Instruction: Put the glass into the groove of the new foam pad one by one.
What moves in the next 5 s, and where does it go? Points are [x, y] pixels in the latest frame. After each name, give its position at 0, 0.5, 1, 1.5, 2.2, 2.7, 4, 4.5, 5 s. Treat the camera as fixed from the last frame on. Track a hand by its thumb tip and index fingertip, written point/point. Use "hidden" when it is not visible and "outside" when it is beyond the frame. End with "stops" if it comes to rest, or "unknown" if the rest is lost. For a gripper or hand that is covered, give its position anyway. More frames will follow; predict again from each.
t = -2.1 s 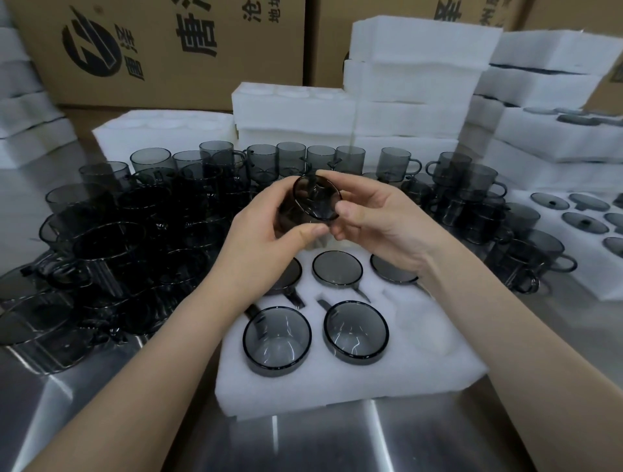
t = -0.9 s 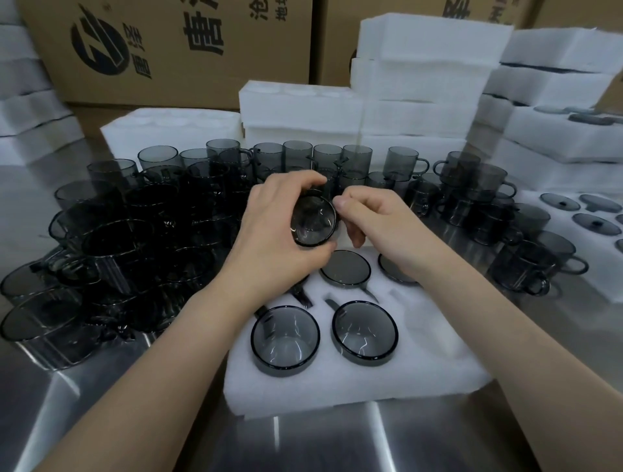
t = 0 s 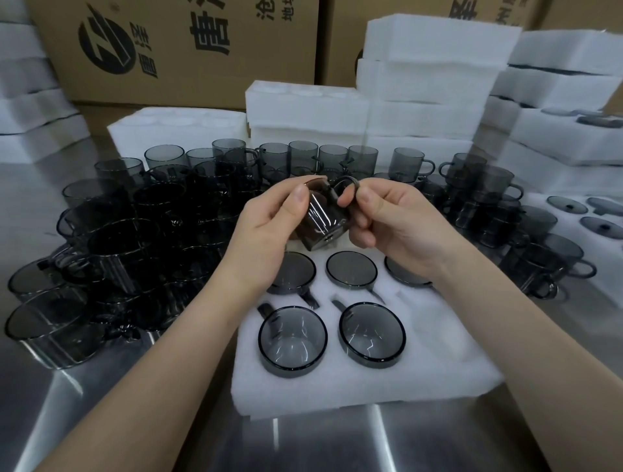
smoky glass mug: [320, 214] [330, 221] [315, 206] [323, 212] [329, 200] [336, 206] [338, 204] [348, 207] [340, 210]
left hand: [304, 188]/[326, 179] [338, 228]/[347, 182] [324, 212]/[319, 165] [338, 233]/[334, 172] [365, 243]/[312, 187] [365, 238]/[318, 202] [355, 241]/[341, 168] [347, 247]/[345, 168] [362, 246]/[337, 148]
right hand: [352, 189]/[341, 205] [346, 177]/[375, 229] [355, 187]/[341, 203] [352, 181]/[371, 220] [328, 205]/[323, 175] [331, 196]/[326, 173] [349, 173]/[321, 170] [366, 166]/[333, 188] [349, 191]/[321, 179]

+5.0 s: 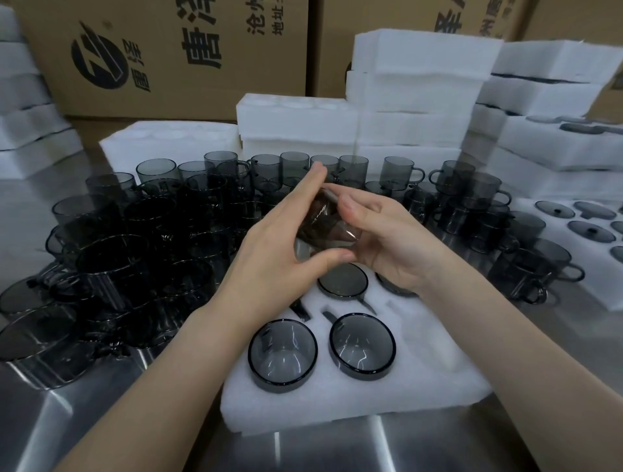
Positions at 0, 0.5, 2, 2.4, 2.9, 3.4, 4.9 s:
smoky glass mug: [329, 222] [337, 233] [299, 213] [309, 217] [307, 220] [324, 229] [382, 200]
left hand: [351, 257]/[324, 161] [342, 271]/[352, 180] [307, 207]/[305, 198] [334, 244]/[315, 198] [337, 248]/[323, 191] [352, 261]/[340, 193] [350, 278]/[338, 256]
right hand: [336, 204]/[310, 191] [344, 198]/[322, 189] [343, 202]/[328, 220] [334, 194]/[357, 241] [318, 228]/[321, 200] [333, 187]/[349, 211] [389, 169]/[372, 171]

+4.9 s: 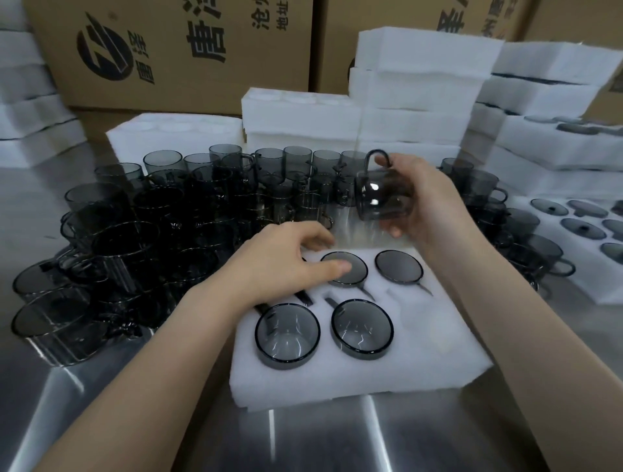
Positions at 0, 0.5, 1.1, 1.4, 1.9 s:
smoky glass mug: [383, 193] [433, 299] [414, 321] [419, 318] [420, 311]
left hand: [352, 266]/[340, 246] [329, 259]/[332, 253] stops
right hand: [390, 163]/[374, 165] [402, 264]/[391, 259] [391, 283]/[376, 289] [400, 281]/[382, 290] [406, 322]/[370, 284]

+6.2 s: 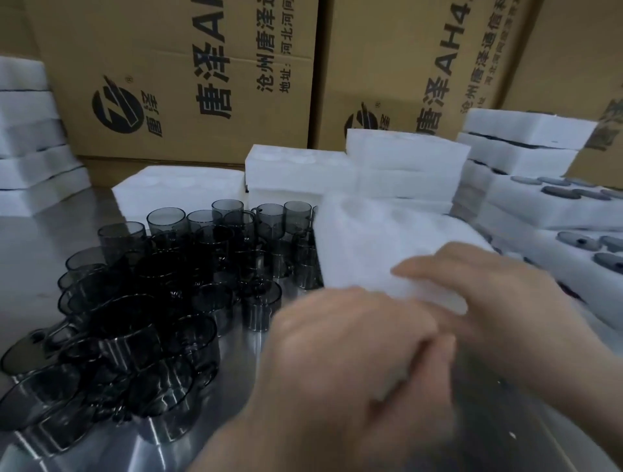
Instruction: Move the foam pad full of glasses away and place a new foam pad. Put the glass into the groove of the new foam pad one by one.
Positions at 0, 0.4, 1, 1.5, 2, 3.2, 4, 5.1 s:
empty white foam pad: hidden [388, 403] [374, 407] [359, 395] [345, 398] stops
smoky glass mug: [260, 305] [260, 305] [260, 304] [313, 266] [314, 263] [330, 275] [335, 282] [320, 260]

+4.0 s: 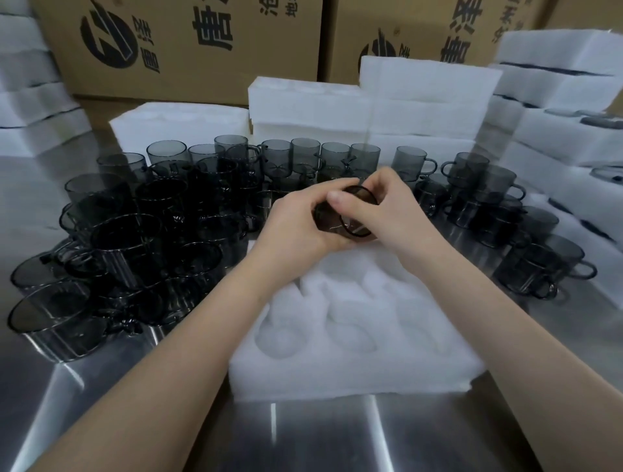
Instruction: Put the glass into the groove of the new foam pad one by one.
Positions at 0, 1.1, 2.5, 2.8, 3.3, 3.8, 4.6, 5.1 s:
smoky glass mug: [344, 212] [328, 190] [334, 203] [329, 197] [330, 209] [342, 192] [318, 188] [332, 201]
left hand: [356, 244]/[357, 179] [346, 214]/[328, 161] [356, 213]/[326, 165] [346, 195]/[322, 161] [326, 159]/[328, 205] [359, 218]/[337, 160] [330, 175]/[310, 168] [358, 229]/[344, 180]
right hand: [325, 194]/[361, 195] [355, 181]/[355, 203] [352, 171]/[372, 219] [363, 167]/[357, 208] [349, 181]/[354, 177] [366, 187]/[368, 214] [359, 181]/[342, 154] [339, 209]/[339, 180]

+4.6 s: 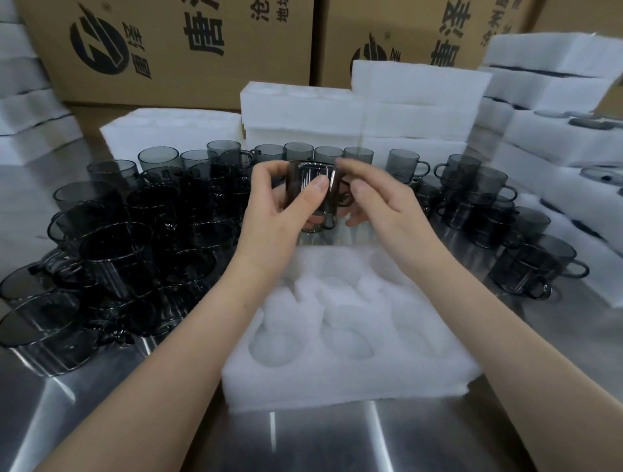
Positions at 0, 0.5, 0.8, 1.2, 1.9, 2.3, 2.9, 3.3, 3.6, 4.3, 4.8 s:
smoky glass mug: [311, 193] [325, 206] [336, 217] [325, 202] [330, 201] [334, 195] [340, 200] [345, 198] [349, 195] [350, 208] [357, 222]
left hand: [323, 179]/[302, 173] [352, 233]/[337, 184] [358, 246]/[347, 179] [343, 235]/[331, 174] [355, 231]/[322, 175] [346, 216]/[313, 150] [352, 230]/[345, 175] [353, 235]/[336, 183] [354, 236]/[339, 181] [352, 242]/[369, 165] [361, 247]/[366, 166]
right hand: [352, 185]/[335, 158] [333, 213]/[332, 184] [334, 187]/[355, 196] [346, 199]/[331, 179] [353, 171]/[348, 176] [333, 195]/[346, 176] [335, 187]/[334, 161] [368, 163]/[337, 158] [362, 159]/[322, 176] [358, 164]/[322, 172] [351, 178]/[332, 190]

